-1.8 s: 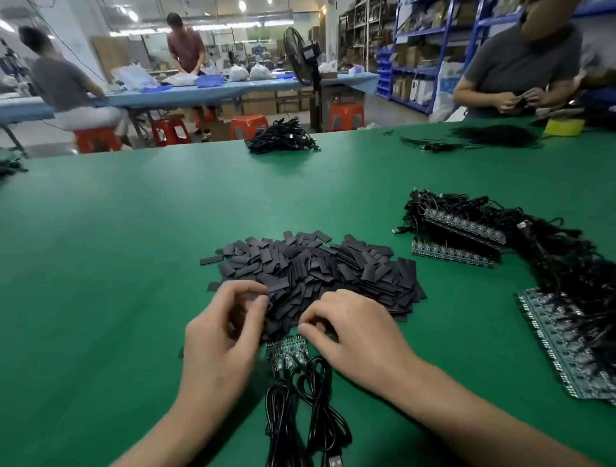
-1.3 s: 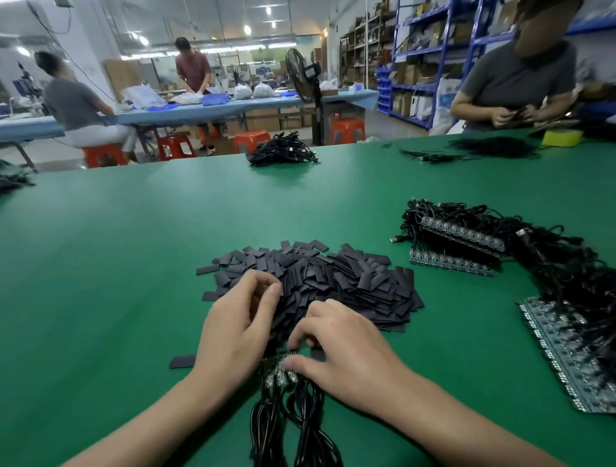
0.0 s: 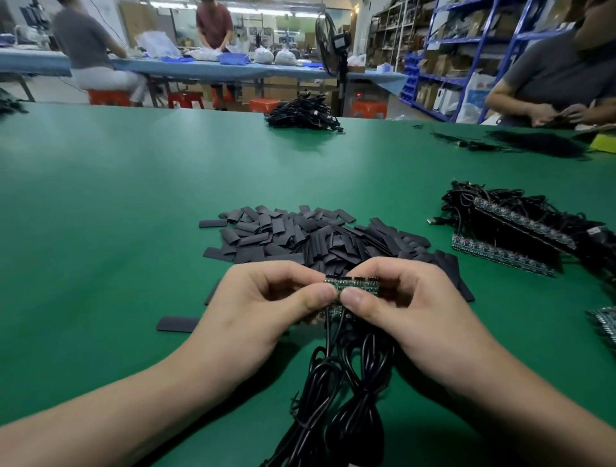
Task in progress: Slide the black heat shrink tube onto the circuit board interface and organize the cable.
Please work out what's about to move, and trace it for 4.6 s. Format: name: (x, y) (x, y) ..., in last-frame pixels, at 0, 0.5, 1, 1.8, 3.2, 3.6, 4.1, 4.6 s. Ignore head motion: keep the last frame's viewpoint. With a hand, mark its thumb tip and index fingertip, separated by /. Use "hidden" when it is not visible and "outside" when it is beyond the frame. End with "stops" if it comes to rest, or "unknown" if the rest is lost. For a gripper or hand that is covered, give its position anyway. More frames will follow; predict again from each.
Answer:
black USB cable with circuit board: (313, 385) (296, 385) (313, 357) (403, 289) (360, 298) (359, 304) (355, 296) (392, 315)
black USB cable with circuit board: (325, 395) (315, 405) (320, 397) stops
black USB cable with circuit board: (371, 380) (367, 395) stops
black USB cable with circuit board: (360, 385) (357, 400) stops
black heat shrink tube: hidden hidden hidden (324, 274) (317, 290) (322, 303) (320, 296) (323, 294)
left hand: (333, 295)/(335, 297) (315, 265)/(319, 260) (316, 250)/(323, 250) (307, 269)/(316, 260) (332, 307)/(334, 285) (340, 316)/(343, 290) (340, 311)/(341, 287) (341, 305)/(339, 281)
right hand: (338, 293)/(336, 291) (339, 300)/(342, 291) (346, 272)/(341, 288) (357, 277)/(348, 273) (367, 288)/(374, 316) (370, 292)/(369, 319) (360, 298)/(362, 300) (353, 303)/(357, 293)

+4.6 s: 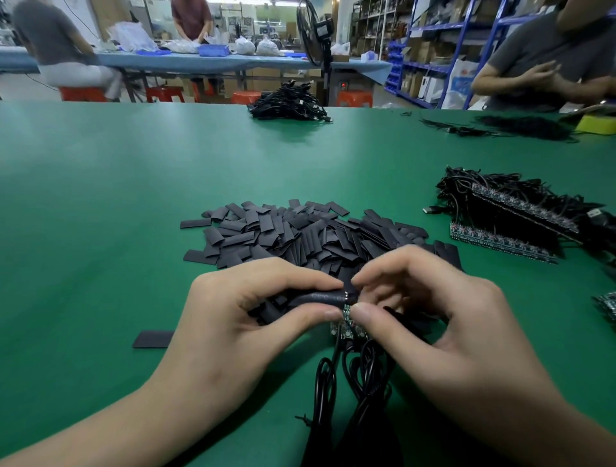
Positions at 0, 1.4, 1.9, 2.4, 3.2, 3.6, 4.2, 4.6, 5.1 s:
black USB cable with circuit board: (399, 320) (399, 315) (397, 315) (453, 315) (421, 158) (310, 172) (317, 183) stops
black USB cable with circuit board: (322, 406) (322, 406) (322, 406) (322, 406) (317, 406) (331, 374) (304, 404) (306, 420) (299, 401)
black USB cable with circuit board: (372, 400) (372, 400) (372, 400) (372, 400) (374, 399) (370, 372) (352, 391) (355, 408) (369, 427)
black USB cable with circuit board: (363, 404) (363, 404) (363, 404) (363, 404) (365, 404) (363, 379) (344, 401) (346, 417) (359, 430)
black heat shrink tube: (320, 299) (328, 273) (323, 274) (384, 250) (374, 161) (281, 179) (278, 185) stops
left hand: (341, 311)/(337, 283) (338, 302)/(316, 232) (331, 297)/(310, 232) (361, 330)/(348, 324) (345, 342)/(352, 273) (348, 318)/(348, 290) (327, 292)/(317, 264) (329, 303)/(332, 262) (320, 278)/(318, 237)
right hand: (354, 308)/(359, 297) (346, 313)/(349, 299) (347, 317)/(351, 304) (412, 263)/(415, 275) (395, 156)/(395, 160) (295, 173)/(296, 172) (340, 283)/(344, 302) (334, 298)/(335, 309) (330, 318)/(329, 319)

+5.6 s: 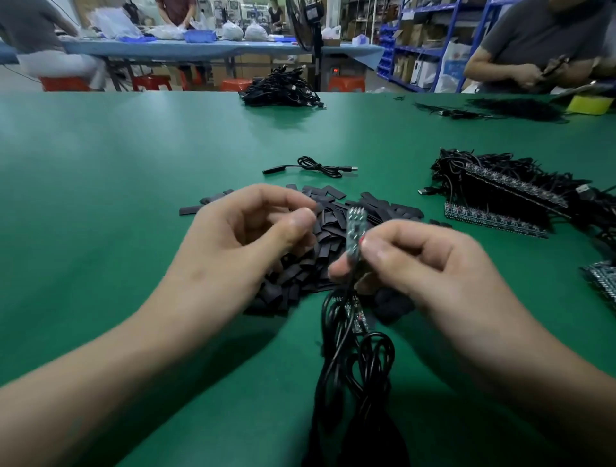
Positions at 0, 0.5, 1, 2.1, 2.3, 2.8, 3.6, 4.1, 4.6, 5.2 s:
black USB cable with circuit board: (334, 351) (393, 217) (357, 263) (374, 252) (369, 252) (370, 260) (365, 275) (367, 279) (367, 276) (366, 259)
black heat shrink tube: hidden hidden hidden (347, 284) (343, 279) (333, 261) (330, 275) (331, 279) (334, 273) (330, 261)
left hand: (313, 222)/(318, 212) (256, 285)/(271, 259) (287, 303)/(291, 280) (376, 300)/(362, 265) (360, 287)/(352, 262) (342, 274)/(332, 246) (341, 284)/(334, 262) (350, 291)/(342, 268) (349, 285)/(348, 246) (344, 271)/(342, 234)
right hand: (362, 246)/(352, 265) (399, 208)/(409, 235) (366, 261)/(367, 282) (360, 269)/(378, 255) (360, 265)/(373, 258) (377, 266)/(377, 261) (377, 279)/(376, 277) (375, 282)/(376, 278) (372, 277)/(371, 274) (372, 270)/(370, 264)

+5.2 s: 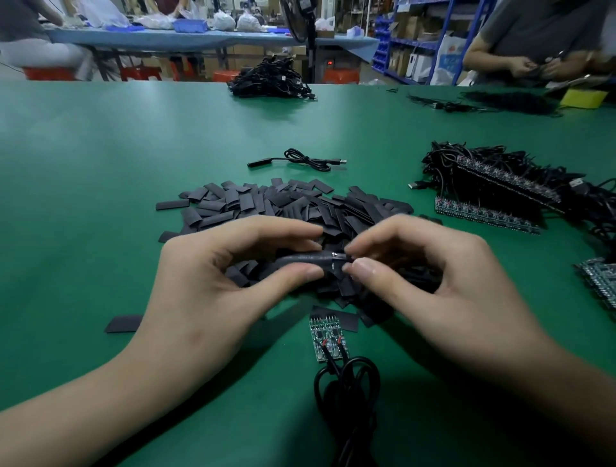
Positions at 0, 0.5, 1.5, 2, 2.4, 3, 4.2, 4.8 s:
black USB cable with circuit board: (346, 258) (346, 264) (380, 291) (382, 293) (377, 277) (323, 141) (321, 155) (321, 155)
black USB cable with circuit board: (351, 408) (351, 408) (351, 408) (351, 408) (351, 408) (351, 408) (322, 376) (319, 383)
black USB cable with circuit board: (345, 413) (345, 413) (345, 413) (345, 413) (345, 413) (345, 413) (324, 397) (319, 405)
black heat shrink tube: (308, 260) (312, 262) (321, 250) (315, 243) (309, 226) (298, 136) (281, 148) (281, 148)
left hand: (322, 271)/(320, 231) (312, 268)/(308, 235) (337, 284)/(311, 209) (325, 268)/(303, 210) (322, 266)/(294, 193) (366, 338)/(324, 313) (314, 273)/(322, 239) (320, 268)/(321, 224)
right hand: (353, 270)/(351, 264) (351, 268)/(348, 286) (335, 287)/(341, 284) (333, 290)/(329, 284) (345, 281)/(342, 278) (321, 142)/(324, 139) (325, 277)/(322, 275) (330, 274)/(330, 280)

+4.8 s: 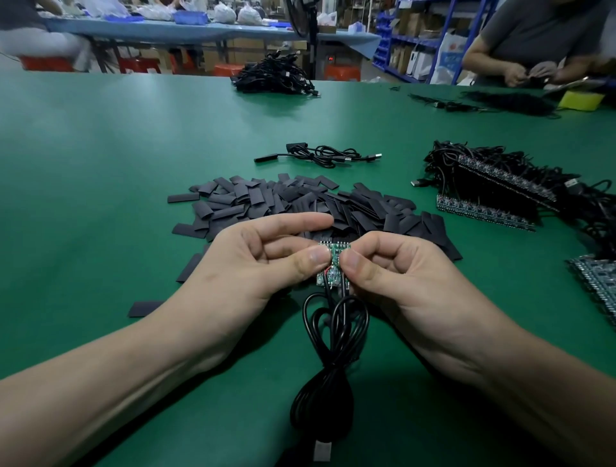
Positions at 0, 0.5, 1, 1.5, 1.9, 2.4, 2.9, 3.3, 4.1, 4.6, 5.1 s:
black USB cable with circuit board: (331, 364) (327, 366) (307, 342) (391, 307) (355, 351) (324, 311) (477, 314) (383, 268) (439, 351) stops
black USB cable with circuit board: (331, 383) (326, 385) (316, 314) (409, 327) (377, 342) (358, 363) (348, 383) stops
black heat shrink tube: hidden hidden hidden hidden hidden hidden hidden hidden (332, 269) (319, 251) (318, 260)
left hand: (334, 257)/(334, 217) (328, 256)/(337, 220) (322, 235)/(324, 203) (343, 271)/(346, 241) (330, 257)/(340, 232) (342, 287)/(353, 244) (338, 271)/(328, 270) (331, 288)/(335, 264) (341, 273)/(340, 247) (336, 273)/(336, 239) (340, 282)/(341, 249)
right hand: (344, 263)/(344, 269) (347, 264)/(350, 270) (354, 263)/(357, 263) (516, 186)/(463, 195) (362, 278)/(363, 261) (393, 239)/(399, 231) (385, 226)/(397, 246) (342, 295)/(363, 271) (343, 267)/(347, 282) (361, 255)/(344, 290) (354, 262)/(343, 297)

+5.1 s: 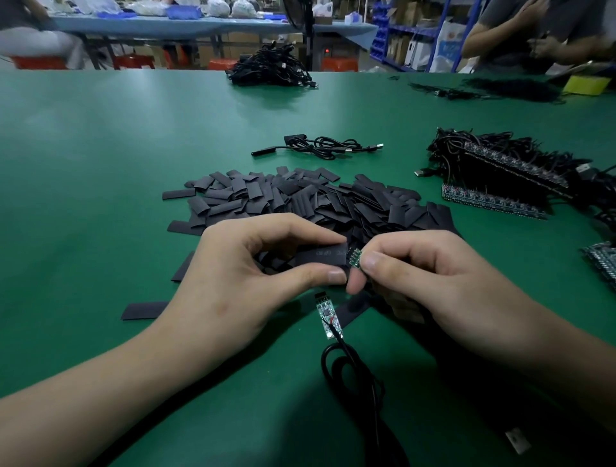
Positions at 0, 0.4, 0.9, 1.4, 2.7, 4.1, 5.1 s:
black USB cable with circuit board: (452, 347) (355, 279) (354, 286) (360, 281) (421, 331) (397, 335) (403, 269)
black heat shrink tube: (321, 255) (326, 272) (329, 282) (328, 272) (323, 255) (325, 255) (336, 221)
left hand: (346, 277)/(346, 243) (344, 289)/(346, 258) (352, 301)/(351, 269) (349, 284)/(355, 249) (346, 267)/(347, 225) (353, 267)/(353, 220) (354, 257)/(320, 176)
right hand: (360, 256)/(349, 293) (351, 275)/(349, 306) (353, 281)/(347, 309) (353, 268)/(371, 280) (358, 261)/(364, 266) (357, 257)/(359, 278) (351, 260)/(356, 252)

